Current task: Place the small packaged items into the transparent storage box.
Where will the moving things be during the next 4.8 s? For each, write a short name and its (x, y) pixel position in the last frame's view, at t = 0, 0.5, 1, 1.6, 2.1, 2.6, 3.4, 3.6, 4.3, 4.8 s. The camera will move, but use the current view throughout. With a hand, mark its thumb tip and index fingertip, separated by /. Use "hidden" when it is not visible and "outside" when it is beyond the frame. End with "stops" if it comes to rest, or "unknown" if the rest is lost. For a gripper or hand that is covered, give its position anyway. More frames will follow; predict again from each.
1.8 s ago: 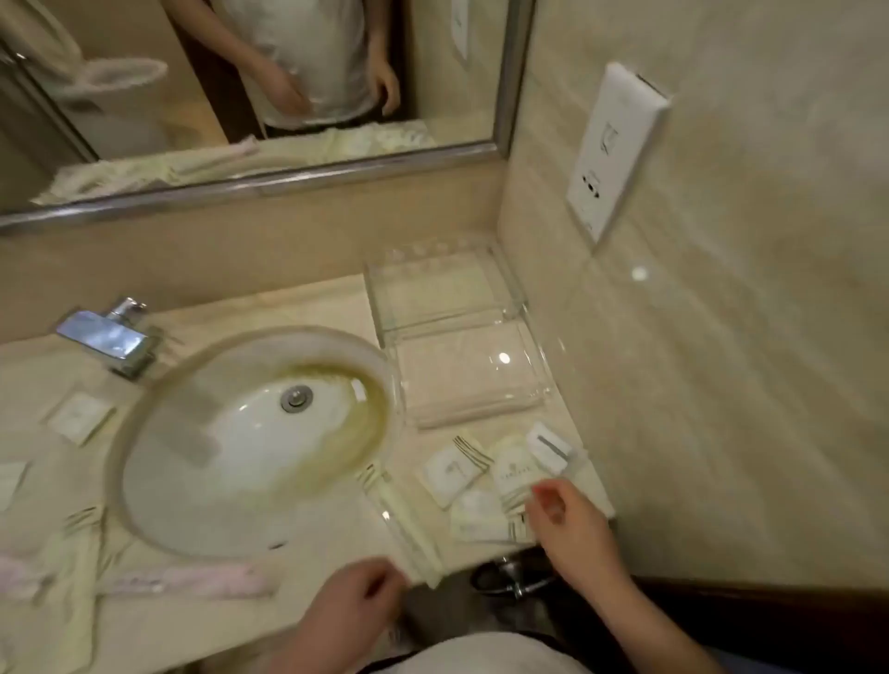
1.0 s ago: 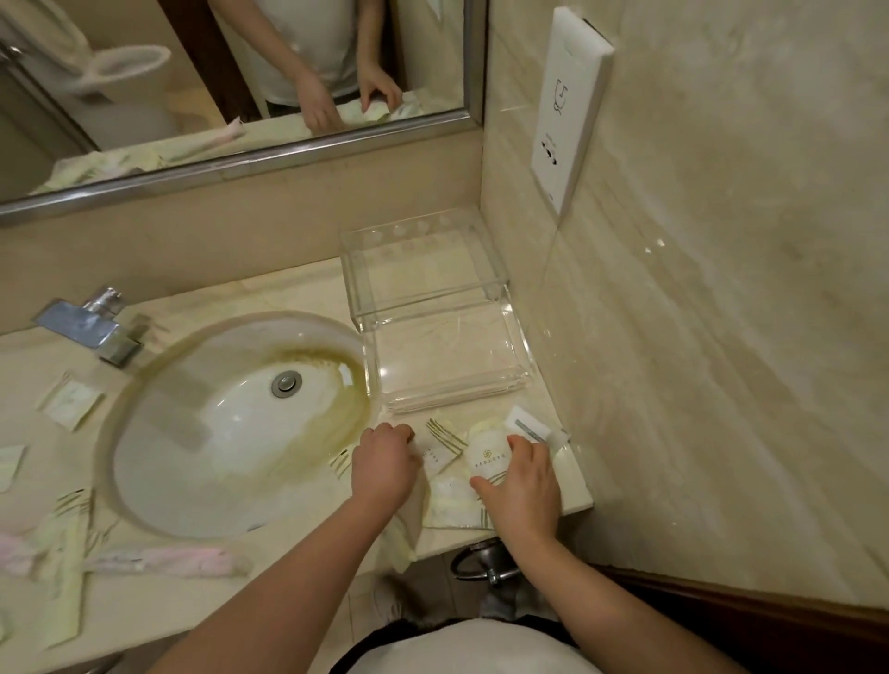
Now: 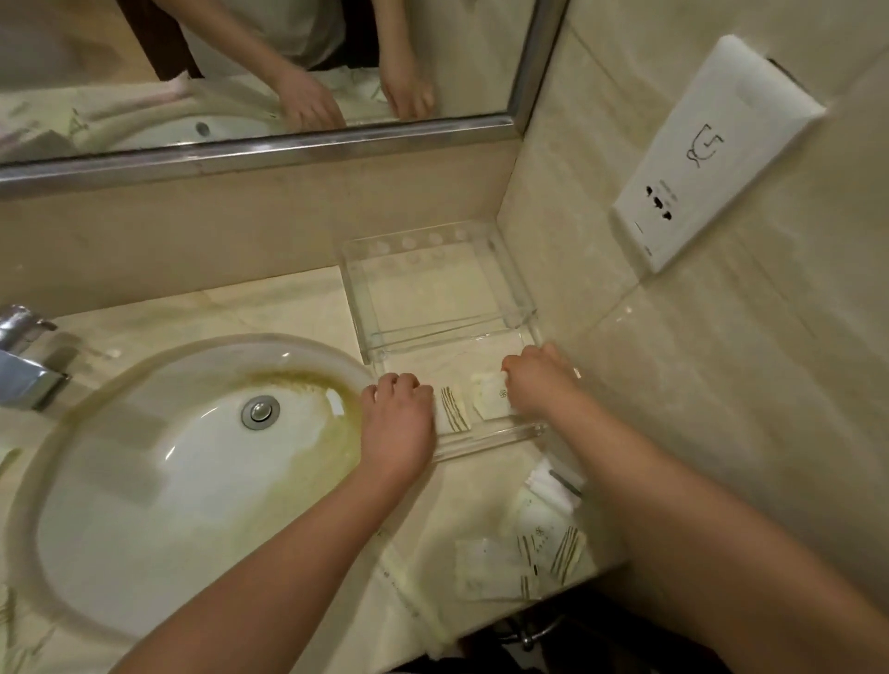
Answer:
small cream striped sachet: (496, 568) (496, 568) (508, 569) (479, 537) (427, 470) (428, 380) (428, 357) (419, 358) (429, 359) (423, 368)
small cream striped sachet: (546, 535) (546, 535) (533, 524) (527, 512) (522, 480) (532, 397) (485, 351) (479, 350) (470, 353) (483, 353)
left hand: (414, 420)/(419, 407) (447, 451)/(448, 438) (478, 563)/(481, 539) (452, 535)/(472, 533) (397, 476)/(407, 450) (412, 395)/(393, 382) (401, 369)/(388, 355) (404, 371)/(377, 350) (438, 388)/(431, 354) (396, 553)/(434, 530)
right hand: (510, 377)/(508, 368) (497, 389)/(504, 367) (537, 547)/(549, 508) (521, 511)/(528, 505) (524, 480)/(526, 459) (536, 403)/(531, 400) (499, 349)/(506, 349) (493, 345)/(509, 335) (494, 371)/(468, 351) (552, 467)/(555, 435)

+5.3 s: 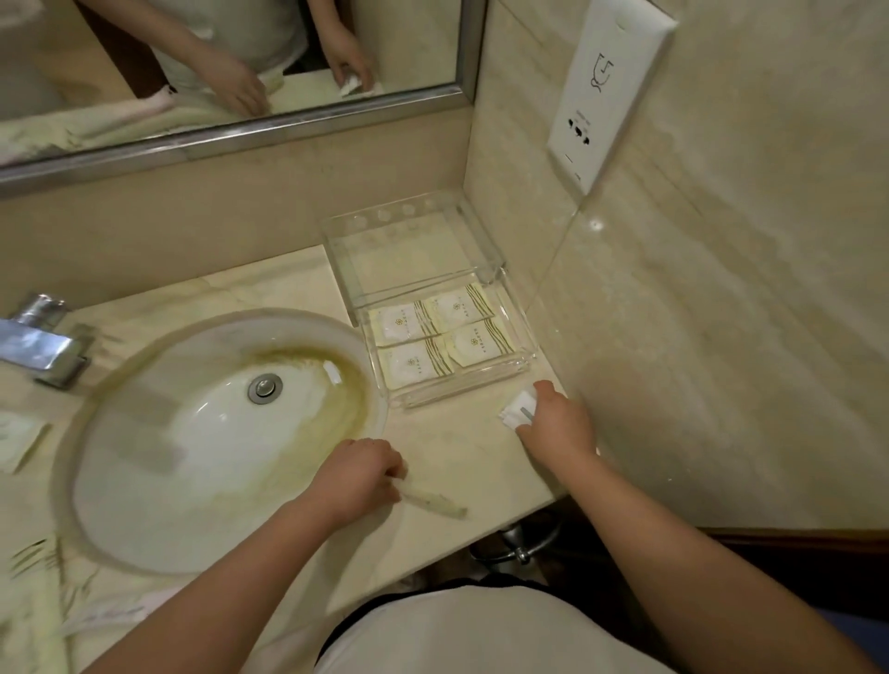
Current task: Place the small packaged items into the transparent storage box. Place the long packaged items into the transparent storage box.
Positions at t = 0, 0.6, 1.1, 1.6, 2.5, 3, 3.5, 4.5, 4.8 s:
small white packet with dark label: (521, 410) (484, 387) (495, 382) (505, 380) (529, 346) (500, 304) (462, 304) (471, 304) (471, 304)
long cream striped packet: (414, 493) (382, 430) (419, 371) (391, 327) (435, 354) (446, 353) (453, 355) stops
left hand: (396, 491)/(400, 482) (403, 398)/(398, 414) (389, 376)/(413, 354) (371, 337)/(384, 320) (458, 360)/(459, 360) (477, 359)/(483, 362) (448, 362)/(457, 361) (386, 419)/(380, 379) (185, 599)/(179, 564)
right hand: (524, 423)/(538, 394) (480, 385)/(486, 369) (499, 386)/(493, 369) (512, 383)/(507, 366) (530, 348)/(532, 337) (505, 307)/(503, 299) (472, 300)/(476, 297) (392, 355)/(389, 330) (240, 497)/(230, 474)

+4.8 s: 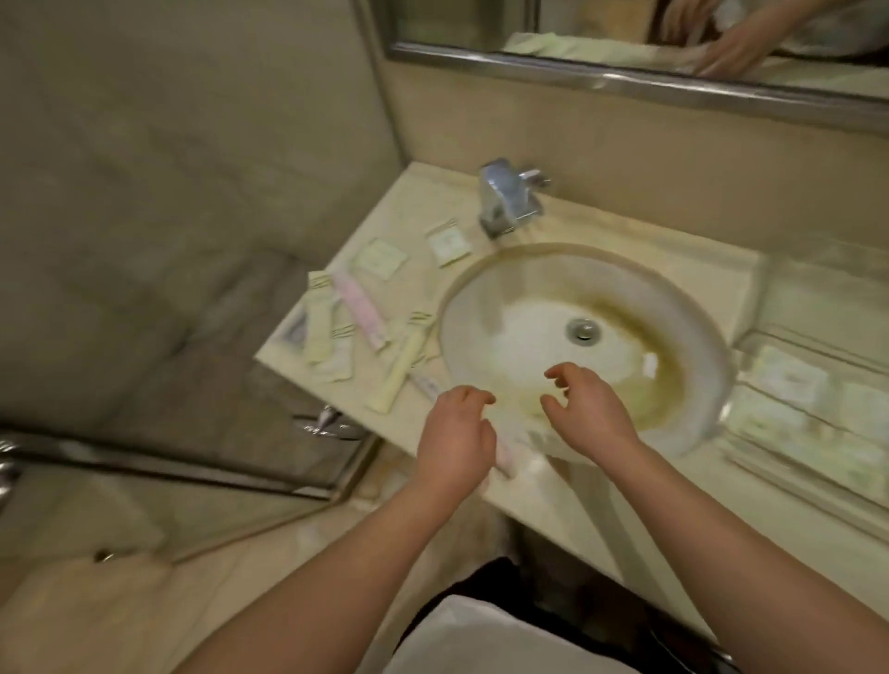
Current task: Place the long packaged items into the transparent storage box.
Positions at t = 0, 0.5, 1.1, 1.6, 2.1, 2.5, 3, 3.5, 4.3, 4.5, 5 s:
long cream striped packet: (400, 363) (400, 363) (401, 362) (449, 304) (689, 381) (774, 415) outside outside (795, 458) (800, 462) (807, 453)
long cream striped packet: (320, 317) (320, 317) (317, 308) (380, 290) (590, 351) (681, 362) (799, 407) (840, 458) hidden hidden hidden
left hand: (480, 424)/(488, 400) (328, 381)/(336, 358) (316, 334)/(307, 326) (364, 317)/(354, 328) (558, 383)/(572, 377) (644, 394)/(662, 393) (747, 388)/(750, 392) (793, 414)/(787, 415) (759, 410)/(781, 412) (758, 423)/(758, 433) (697, 410)/(729, 389)
right hand: (545, 395)/(547, 374) (401, 351)/(429, 330) (388, 328)/(409, 326) (451, 282)/(450, 288) (703, 422)/(683, 428) (769, 464)/(797, 458) outside outside (876, 480)/outside (867, 481)/outside (791, 438)/(819, 423)

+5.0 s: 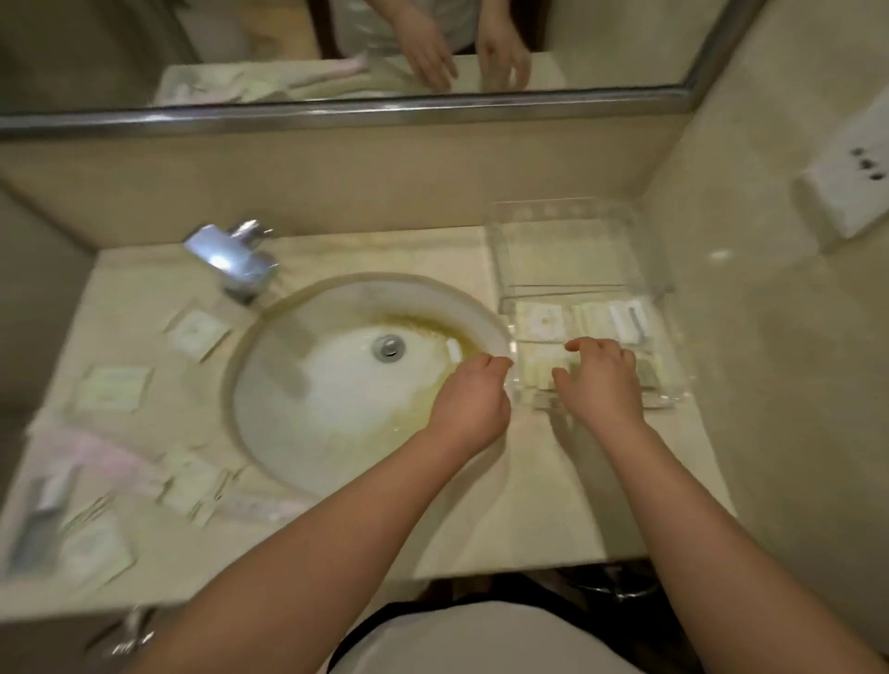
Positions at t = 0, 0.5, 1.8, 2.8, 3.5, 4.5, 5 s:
long pink toothbrush packet: (276, 537) (276, 537) (182, 469) (567, 418) (602, 395) (597, 355) (593, 334)
long pink toothbrush packet: (97, 456) (97, 456) (54, 421) (507, 367) (519, 337) (582, 316) (586, 314)
left hand: (493, 390)/(506, 357) (261, 549)/(268, 511) (88, 480)/(103, 473) (506, 421)/(513, 404) (521, 402)/(523, 394) (541, 306)/(556, 311) (547, 302)/(557, 305)
right hand: (561, 372)/(571, 349) (303, 509)/(309, 476) (195, 437)/(205, 441) (553, 373)/(546, 368) (594, 360)/(591, 357) (612, 345)/(609, 350) (607, 339)/(605, 345)

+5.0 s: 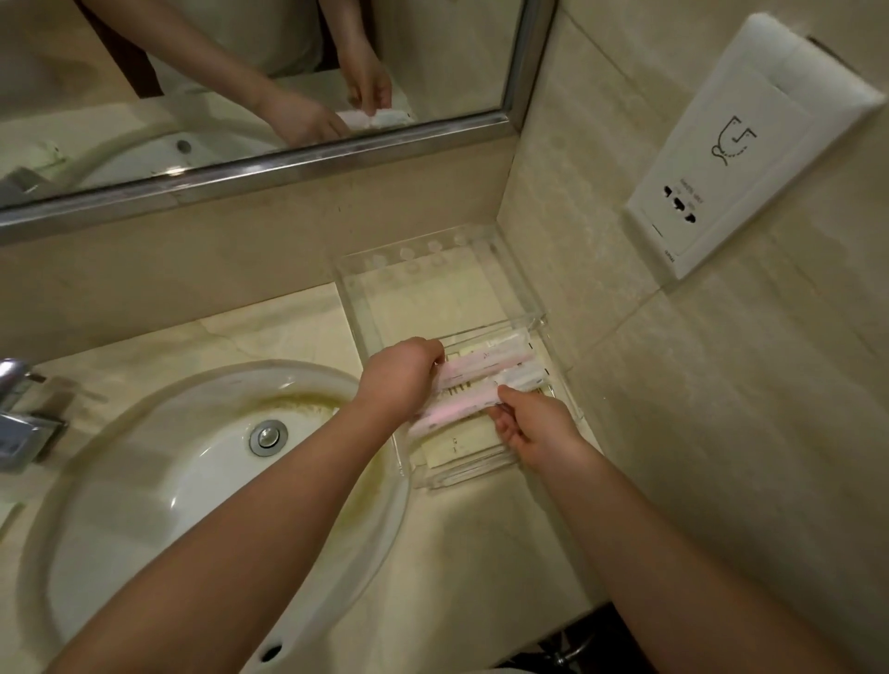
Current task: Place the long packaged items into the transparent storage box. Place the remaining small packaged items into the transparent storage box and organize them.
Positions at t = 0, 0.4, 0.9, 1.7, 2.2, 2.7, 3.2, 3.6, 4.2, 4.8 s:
long pink toothbrush packet: (475, 400) (474, 391) (478, 375) (473, 380) (463, 388) (463, 381) (461, 382) (470, 369) stops
long pink toothbrush packet: (469, 366) (470, 363) (465, 357) (465, 357) (456, 365) (456, 358) (452, 359) (459, 351) stops
left hand: (424, 364)/(437, 362) (424, 363)/(436, 366) (463, 401)/(459, 382) (473, 438)/(452, 378) (458, 422)/(431, 374) (398, 427)/(409, 400) (426, 414)/(425, 373) (194, 614)/(164, 555) outside outside
right hand: (495, 391)/(494, 399) (490, 388)/(489, 392) (482, 379)/(480, 380) (492, 383)/(491, 388) (494, 380)/(485, 342) (516, 384)/(502, 340) (485, 387)/(471, 347) (243, 567)/(206, 529) outside outside

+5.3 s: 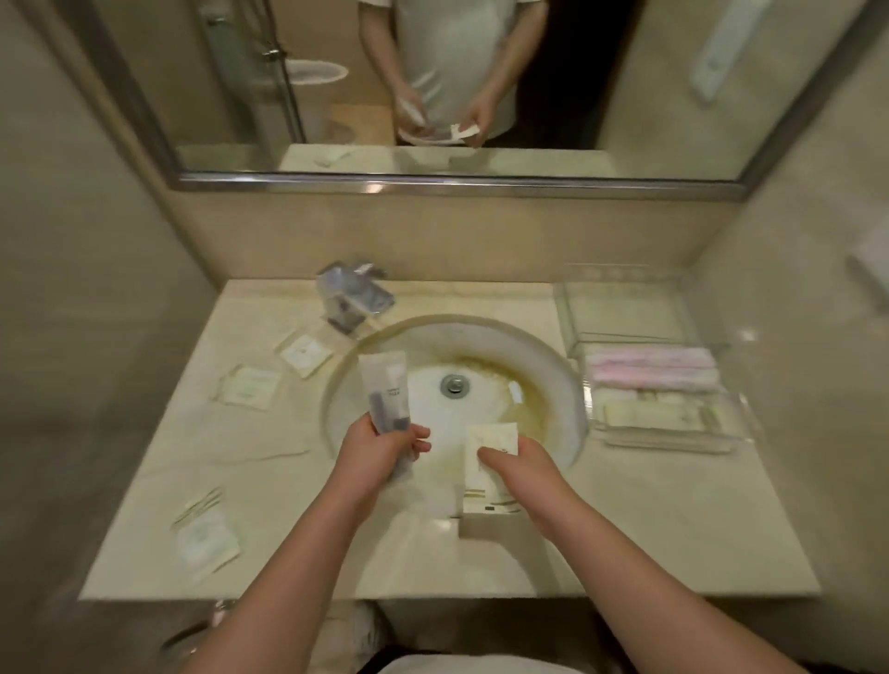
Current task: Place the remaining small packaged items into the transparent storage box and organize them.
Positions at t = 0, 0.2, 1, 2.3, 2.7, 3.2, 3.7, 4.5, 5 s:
razor in translucent packet: (389, 407) (546, 402) (696, 392) (683, 385) stops
cream striped flat packet: (490, 468) (597, 468) (733, 433) (682, 398) (649, 401) (667, 402) (644, 411) (629, 401) (627, 407)
left hand: (415, 438)/(421, 431) (549, 443)/(527, 434) (672, 392)/(676, 384) (624, 369)/(634, 381) (625, 387)/(621, 383) (644, 369)/(639, 378) (622, 397)/(619, 393) (639, 450)/(631, 406) (603, 432)/(589, 393)
right hand: (484, 452)/(474, 443) (595, 451)/(586, 441) (740, 413)/(723, 412) (684, 415)/(691, 394) (690, 417)/(683, 391) (685, 406)/(687, 412) (681, 426)/(687, 426) (649, 424)/(634, 401) (648, 422)/(638, 393)

